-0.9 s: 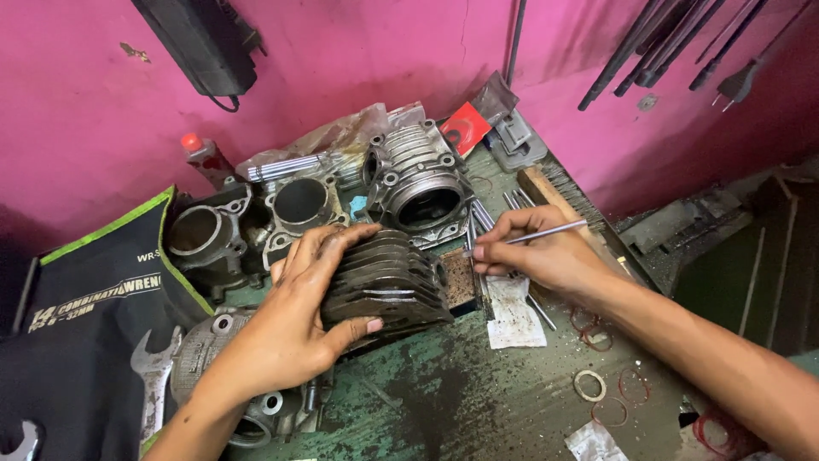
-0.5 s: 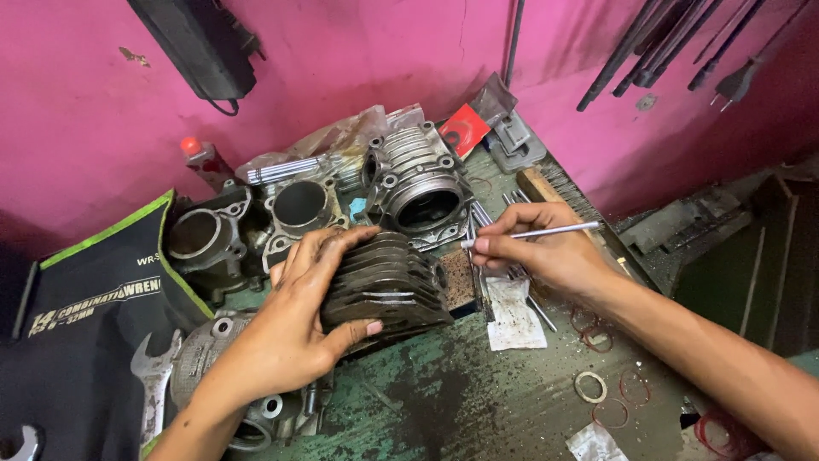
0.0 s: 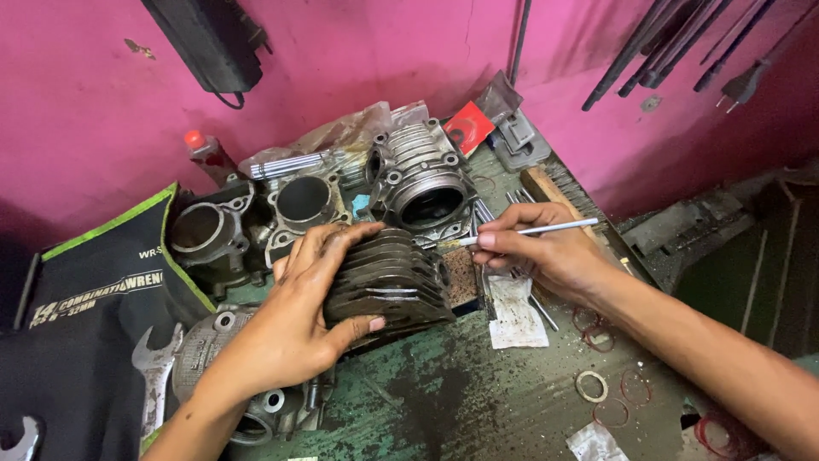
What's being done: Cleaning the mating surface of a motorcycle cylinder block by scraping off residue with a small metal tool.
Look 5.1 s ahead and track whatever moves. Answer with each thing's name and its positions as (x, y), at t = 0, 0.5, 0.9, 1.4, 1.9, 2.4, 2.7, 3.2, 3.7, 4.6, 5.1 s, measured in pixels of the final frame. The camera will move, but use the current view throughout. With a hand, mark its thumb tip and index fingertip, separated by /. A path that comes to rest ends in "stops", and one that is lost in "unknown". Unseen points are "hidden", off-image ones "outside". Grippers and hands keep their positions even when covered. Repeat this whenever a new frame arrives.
thin metal scraping tool: (518, 233) (528, 238) (529, 232) (532, 233) (529, 236) (536, 282) (546, 299) (540, 359) (518, 351) (515, 334) (529, 322)
left hand: (382, 323)/(379, 232) (382, 323)/(379, 232) (382, 323)/(377, 231) (382, 323)/(381, 233) (383, 324)/(380, 233) (382, 324)/(381, 233) (384, 327)/(383, 234) (394, 327)/(383, 226) (399, 323)/(397, 233) (409, 338)/(396, 234) (408, 338)/(391, 234)
right hand: (483, 243)/(482, 237) (479, 254)/(482, 252) (481, 243)/(485, 240) (483, 246)/(482, 246) (483, 251)/(487, 249) (479, 301)/(484, 293) (479, 314)/(489, 307) (475, 363)/(480, 350) (462, 329)/(456, 314) (459, 325)/(462, 319) (466, 315)/(473, 306)

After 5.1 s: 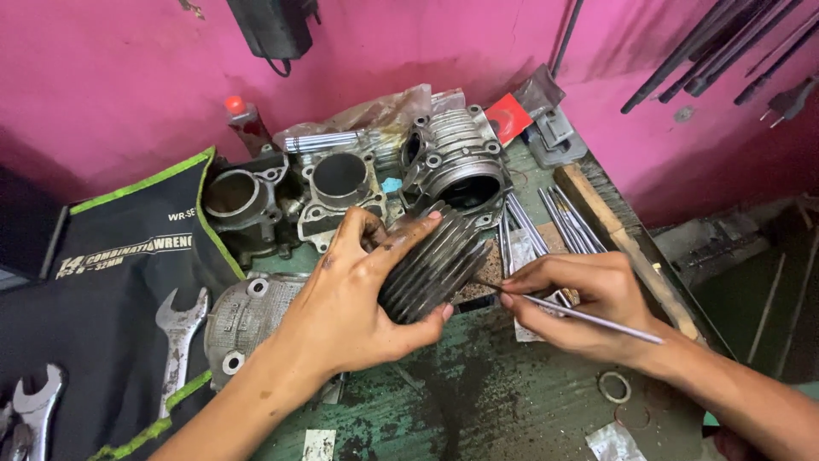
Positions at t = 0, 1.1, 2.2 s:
thin metal scraping tool: (569, 311) (623, 263) (605, 307)
left hand: (445, 318)/(436, 212) (438, 341)/(438, 212) (418, 326)/(432, 225)
right hand: (504, 300)/(511, 292) (528, 276)/(524, 260) (530, 338)/(530, 319)

